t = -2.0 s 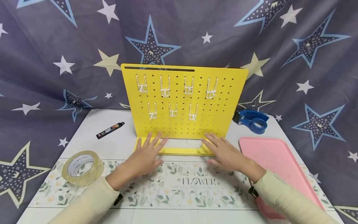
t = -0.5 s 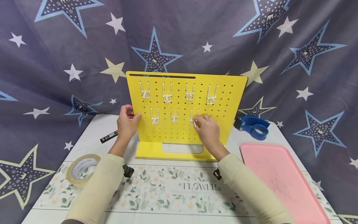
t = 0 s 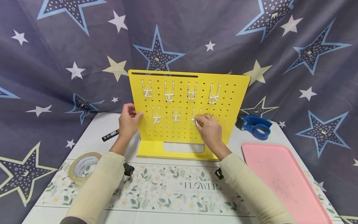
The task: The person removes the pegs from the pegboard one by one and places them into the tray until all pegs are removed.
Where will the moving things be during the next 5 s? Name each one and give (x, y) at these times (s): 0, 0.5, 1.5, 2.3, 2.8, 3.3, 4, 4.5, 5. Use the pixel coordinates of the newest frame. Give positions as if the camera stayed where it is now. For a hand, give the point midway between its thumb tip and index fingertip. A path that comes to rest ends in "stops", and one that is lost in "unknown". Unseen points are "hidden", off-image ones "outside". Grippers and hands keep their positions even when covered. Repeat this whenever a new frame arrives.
white pegboard hook: (196, 119) (196, 119) (216, 127) (247, 141) (254, 151) (253, 153) stops
right hand: (192, 120) (192, 120) (213, 127) (244, 142) (249, 150) (248, 153) (252, 151) (257, 136) (232, 130)

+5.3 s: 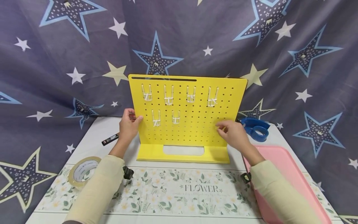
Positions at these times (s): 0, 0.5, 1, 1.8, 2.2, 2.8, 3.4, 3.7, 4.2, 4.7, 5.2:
white pegboard hook: (176, 118) (176, 118) (176, 118) (175, 119) (175, 118) (175, 118) (176, 118) (182, 121) (201, 126) (227, 132) (247, 133)
right hand: (212, 128) (191, 123) (178, 120) (173, 119) (172, 119) (172, 119) (173, 119) (179, 122) (198, 127) (223, 134) (245, 134)

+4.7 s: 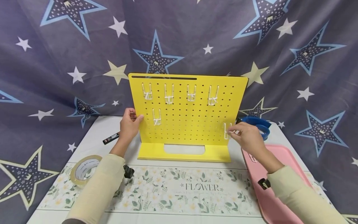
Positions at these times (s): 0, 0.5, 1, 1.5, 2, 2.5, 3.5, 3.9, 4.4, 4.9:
white pegboard hook: (227, 131) (248, 132) (262, 137) (264, 150) (262, 154) stops
right hand: (224, 132) (245, 133) (259, 137) (260, 149) (258, 153) (258, 153) (259, 133) (243, 129) (217, 126) (192, 125)

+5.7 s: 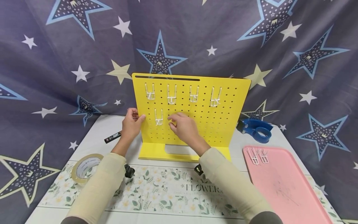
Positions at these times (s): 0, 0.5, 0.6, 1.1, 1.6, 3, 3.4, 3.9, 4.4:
white pegboard hook: (159, 119) (159, 119) (158, 119) (158, 118) (158, 118) (181, 127) (201, 133) (230, 139) (257, 138)
right hand: (166, 121) (157, 120) (156, 120) (155, 120) (155, 120) (179, 129) (199, 135) (227, 141) (254, 139)

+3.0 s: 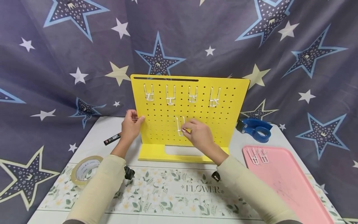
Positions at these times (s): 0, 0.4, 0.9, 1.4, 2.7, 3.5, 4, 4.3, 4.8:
white pegboard hook: (181, 128) (200, 133) (230, 139) (256, 138) (275, 158) stops
right hand: (179, 130) (199, 136) (227, 141) (253, 139) (271, 157) (272, 158) (273, 157) (280, 152) (276, 136)

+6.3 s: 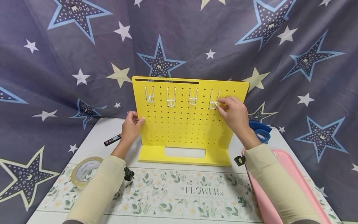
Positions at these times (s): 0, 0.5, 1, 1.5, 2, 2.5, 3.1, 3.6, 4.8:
white pegboard hook: (214, 102) (214, 102) (214, 102) (215, 102) (226, 107) (248, 117) (277, 128) (287, 143) (284, 161)
right hand: (214, 104) (210, 103) (210, 102) (211, 102) (223, 109) (245, 119) (273, 131) (283, 145) (281, 162)

